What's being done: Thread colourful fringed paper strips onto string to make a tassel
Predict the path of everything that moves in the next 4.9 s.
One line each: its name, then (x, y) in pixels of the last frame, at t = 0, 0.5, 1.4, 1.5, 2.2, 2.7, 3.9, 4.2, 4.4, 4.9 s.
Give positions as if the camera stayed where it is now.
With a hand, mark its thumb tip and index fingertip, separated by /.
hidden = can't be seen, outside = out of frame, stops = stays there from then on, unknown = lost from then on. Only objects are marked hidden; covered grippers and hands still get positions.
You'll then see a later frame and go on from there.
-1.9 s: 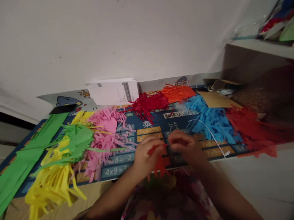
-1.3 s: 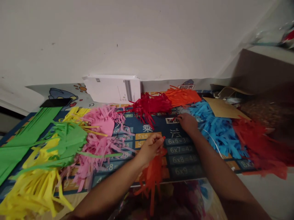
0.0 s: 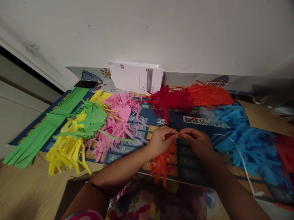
orange fringed paper tassel: (162, 160) (162, 160) (162, 157) (161, 158) (162, 159) (162, 158) (164, 160) (165, 174) (159, 196) (167, 199)
white string: (242, 156) (242, 156) (242, 156) (242, 156) (242, 156) (242, 156) (241, 159) (221, 135) (220, 133) (178, 162)
left hand: (178, 135)/(179, 136) (176, 136)/(178, 136) (181, 138)/(179, 136) (181, 138)/(179, 136) (179, 136)/(180, 136) (178, 136)/(180, 136) (186, 141)/(178, 138) (195, 157)/(184, 148) (188, 170)/(177, 162) (180, 176)/(173, 165)
right hand: (181, 134)/(180, 134) (181, 135)/(179, 136) (180, 135)/(180, 136) (180, 135)/(179, 136) (181, 135)/(182, 134) (181, 135)/(182, 133) (230, 133)/(227, 135) (224, 138)/(222, 136) (228, 136)/(225, 137) (185, 176)/(178, 176)

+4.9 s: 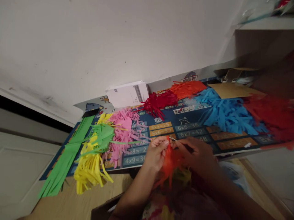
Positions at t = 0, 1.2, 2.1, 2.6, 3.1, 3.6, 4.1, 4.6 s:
orange fringed paper tassel: (169, 161) (173, 160) (173, 158) (171, 153) (167, 157) hidden hidden hidden
blue fringed paper strip: hidden hidden hidden hidden hidden (231, 108) (231, 97) (223, 95)
white string: (174, 139) (173, 136) (176, 140) (183, 156) (204, 169) (212, 125) stops
left hand: (171, 141)/(169, 141) (171, 142)/(168, 142) (173, 143)/(167, 142) (176, 149)/(170, 144) (186, 171)/(191, 174) (183, 178)/(190, 179) (180, 163)/(186, 166) (205, 104)/(203, 92)
right hand: (178, 143)/(175, 147) (175, 139)/(172, 144) (177, 143)/(179, 152) (175, 146)/(173, 147) unknown

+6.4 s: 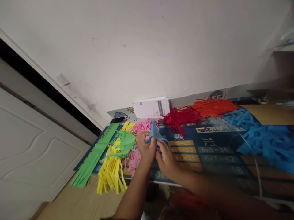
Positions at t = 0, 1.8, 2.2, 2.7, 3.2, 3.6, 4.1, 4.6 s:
blue fringed paper strip: (155, 134) (190, 143) (193, 153) (189, 150) (189, 150) (190, 150) (196, 148) (190, 146)
left hand: (150, 136)/(150, 137) (184, 156)/(186, 154) (191, 161)/(192, 159) (180, 156)/(181, 153) (181, 148)/(178, 151) (182, 148)/(179, 151) (186, 151)/(185, 153) (181, 150)/(182, 151)
right hand: (158, 151)/(153, 140) (205, 147)/(206, 151) (227, 167)/(213, 155) (201, 151)/(197, 153) (196, 147)/(199, 149) (197, 147)/(200, 149) (205, 142)/(206, 138) (202, 151)/(194, 147)

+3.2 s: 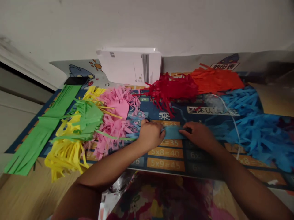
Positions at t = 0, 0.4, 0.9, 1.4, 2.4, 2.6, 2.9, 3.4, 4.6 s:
blue fringed paper strip: (172, 132) (173, 133) (180, 132) (174, 130) (172, 128) (173, 128) (172, 129) (172, 129) (172, 126)
left hand: (164, 131)/(159, 133) (164, 130)/(160, 132) (169, 136)/(167, 136) (163, 134)/(164, 134) (162, 133)/(163, 133) (164, 132)/(163, 131) (163, 127)/(162, 130) (164, 127)/(161, 129) (161, 128)/(161, 128)
right hand: (180, 130)/(183, 131) (181, 129)/(184, 131) (192, 126)/(194, 120) (186, 136)/(178, 130) (185, 130)/(182, 131) (184, 130)/(182, 131) (181, 127)/(183, 130) (180, 126)/(184, 130) (181, 127)/(180, 128)

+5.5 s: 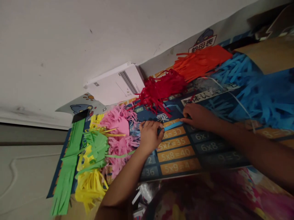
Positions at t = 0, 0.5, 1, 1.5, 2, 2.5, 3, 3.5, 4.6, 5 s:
blue fringed paper strip: (173, 126) (172, 125) (172, 125) (171, 123) (173, 125) (204, 197) (195, 195) (168, 174) (181, 183) (181, 182)
left hand: (162, 129)/(163, 128) (170, 131)/(170, 127) (163, 128)/(163, 128) (164, 128)/(169, 127) (171, 130)/(173, 127) (187, 173)/(189, 174) (198, 178)/(200, 177) (158, 151)/(159, 150) (188, 155)/(188, 155) (192, 159)/(193, 155)
right hand: (180, 119)/(184, 118) (174, 122)/(177, 123) (181, 119)/(181, 120) (179, 121)/(178, 123) (176, 127)/(177, 127) (191, 174)/(192, 168) (201, 179)/(204, 168) (227, 91)/(221, 93) (193, 152)/(191, 145) (196, 155)/(193, 150)

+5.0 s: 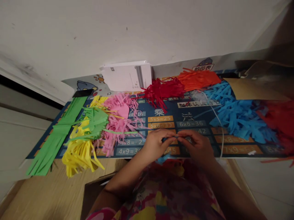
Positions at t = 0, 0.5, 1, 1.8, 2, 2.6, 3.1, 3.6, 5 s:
blue fringed paper strip: (163, 154) (161, 153) (156, 154) (159, 147) (159, 146) (157, 148) (159, 151) (158, 153) hidden
white string: (220, 123) (220, 123) (220, 123) (220, 123) (219, 123) (220, 127) (207, 140) (208, 141) (219, 138)
left hand: (175, 138)/(177, 136) (173, 140)/(172, 130) (173, 138)/(172, 136) (170, 136)/(168, 137) (168, 135)/(168, 136) (164, 131)/(161, 128) (165, 132)/(160, 130) (165, 134)/(161, 132) (182, 182)/(192, 184)
right hand: (179, 137)/(177, 134) (177, 137)/(174, 137) (175, 137)/(173, 137) (194, 98)/(194, 98) (199, 89)/(200, 91) (206, 91)/(207, 95) (168, 132)/(168, 138) (167, 133)/(168, 138) (222, 92)/(220, 86)

